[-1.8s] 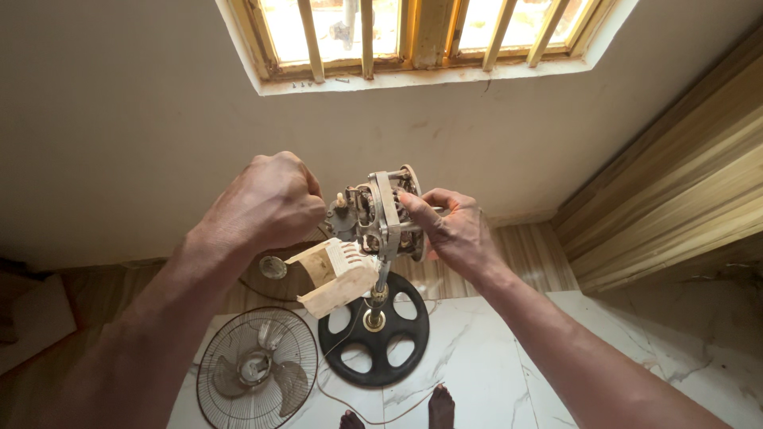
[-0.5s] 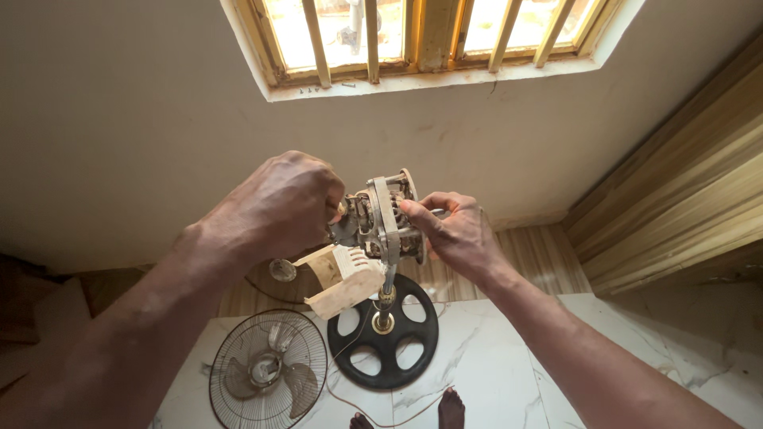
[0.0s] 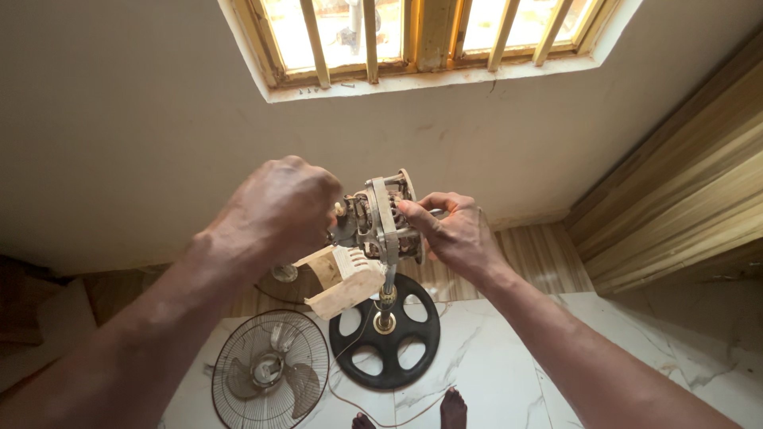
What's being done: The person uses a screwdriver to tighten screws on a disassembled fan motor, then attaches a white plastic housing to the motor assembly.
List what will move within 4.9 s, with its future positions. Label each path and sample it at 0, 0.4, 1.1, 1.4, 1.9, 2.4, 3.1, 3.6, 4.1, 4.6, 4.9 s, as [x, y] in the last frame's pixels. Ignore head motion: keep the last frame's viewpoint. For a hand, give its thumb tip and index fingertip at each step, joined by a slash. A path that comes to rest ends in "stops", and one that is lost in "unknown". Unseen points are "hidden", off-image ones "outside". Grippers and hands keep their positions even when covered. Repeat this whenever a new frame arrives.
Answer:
red-handled screwdriver: [330, 222] hidden hidden hidden hidden hidden [327, 234] [330, 232] [328, 228] [268, 215] [267, 371]
left hand: [311, 214]/[311, 226] [334, 223]/[323, 226] [316, 221]/[311, 222] [313, 218]/[313, 226] [309, 222]/[315, 232] [315, 233]/[305, 240] [304, 225]/[306, 241] [313, 228]/[321, 232] [316, 222]/[328, 225] [263, 224]/[268, 210] [253, 307]/[257, 341]
right hand: [401, 207]/[410, 223] [402, 206]/[410, 223] [404, 208]/[411, 223] [403, 210]/[411, 222] [405, 214]/[412, 222] [404, 216]/[412, 218] [406, 218]/[415, 215] [408, 214]/[415, 215] [409, 213]/[417, 215] [413, 209]/[420, 209] [416, 207]/[422, 207]

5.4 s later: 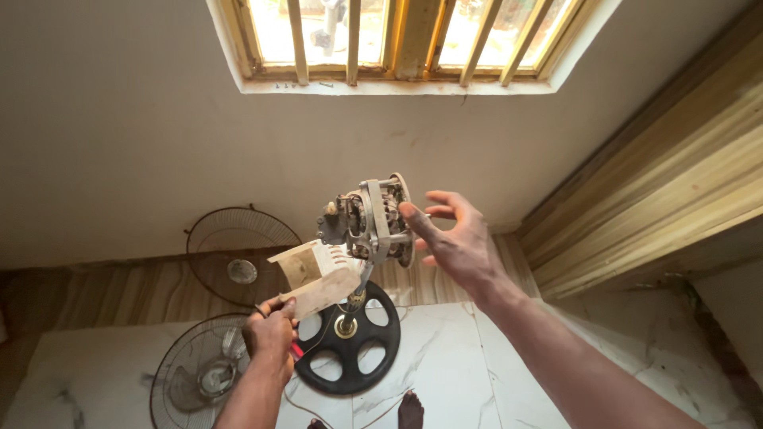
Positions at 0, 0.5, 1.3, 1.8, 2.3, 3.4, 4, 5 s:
white plastic motor housing: [315, 278] [270, 259] [276, 253] [276, 242] [276, 235] [251, 236] [257, 236] [292, 228]
red-handled screwdriver: [291, 343] hidden hidden [243, 332] [241, 317] [234, 317] [235, 312] [239, 301]
left hand: [295, 299]/[290, 297] [279, 283]/[274, 279] [225, 272]/[219, 276] [215, 266]/[263, 267] [233, 267]/[250, 238] [185, 246]/[244, 250] [199, 246]/[251, 254] [257, 233]/[272, 240]
right hand: [407, 212]/[432, 197] [366, 295]/[366, 313] [327, 235]/[288, 249] [322, 233]/[278, 260] [336, 238]/[304, 258] [385, 219]/[383, 192] [406, 210]/[402, 184] [406, 214]/[400, 189]

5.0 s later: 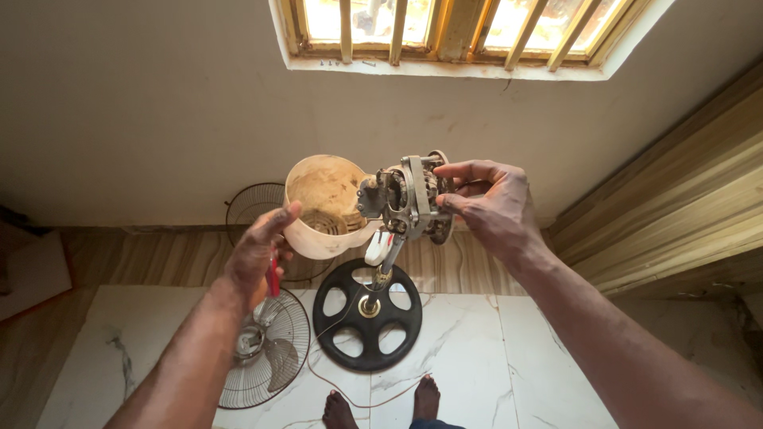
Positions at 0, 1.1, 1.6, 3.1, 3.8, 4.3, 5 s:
white plastic motor housing: [329, 206] [331, 203] [336, 206] [334, 213] [341, 205] [362, 198] [366, 196]
red-handled screwdriver: [273, 274] [265, 270] [269, 272] hidden hidden hidden [275, 239]
left hand: [295, 209]/[305, 217] [319, 219]/[289, 196] [319, 216]/[295, 201] [337, 241]/[295, 194] [359, 230]/[298, 174] [404, 219]/[330, 154] [295, 156]/[301, 177]
right hand: [443, 199]/[438, 174] [445, 199]/[440, 180] [461, 199]/[466, 163] [450, 197]/[438, 165] [447, 198]/[439, 167] [431, 192]/[439, 168] [428, 199]/[439, 165]

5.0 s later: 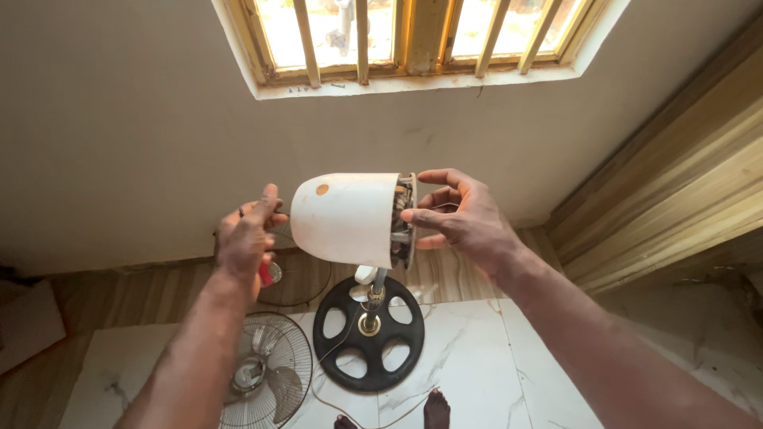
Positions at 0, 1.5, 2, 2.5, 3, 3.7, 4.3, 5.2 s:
white plastic motor housing: [345, 219] [346, 220] [353, 220] [357, 223] [360, 223] [359, 224] [361, 228] [372, 232]
red-handled screwdriver: [262, 269] [284, 271] [288, 281] [289, 289] hidden hidden hidden hidden
metal fan motor assembly: [403, 220] [403, 221] [411, 220] [414, 221] [419, 216] [418, 216] [419, 217] [431, 213]
left hand: [274, 187]/[284, 205] [304, 198]/[324, 218] [322, 225]/[320, 217] [328, 233]/[323, 215] [340, 259]/[318, 203] [339, 268]/[325, 190] [341, 282]/[325, 196] [361, 286]/[333, 196]
right hand: [405, 217]/[416, 181] [394, 278]/[394, 164] [403, 272]/[395, 163] [407, 270]/[394, 163] [414, 269]/[389, 161] [417, 263]/[387, 165] [419, 266]/[383, 173] [430, 265]/[383, 170]

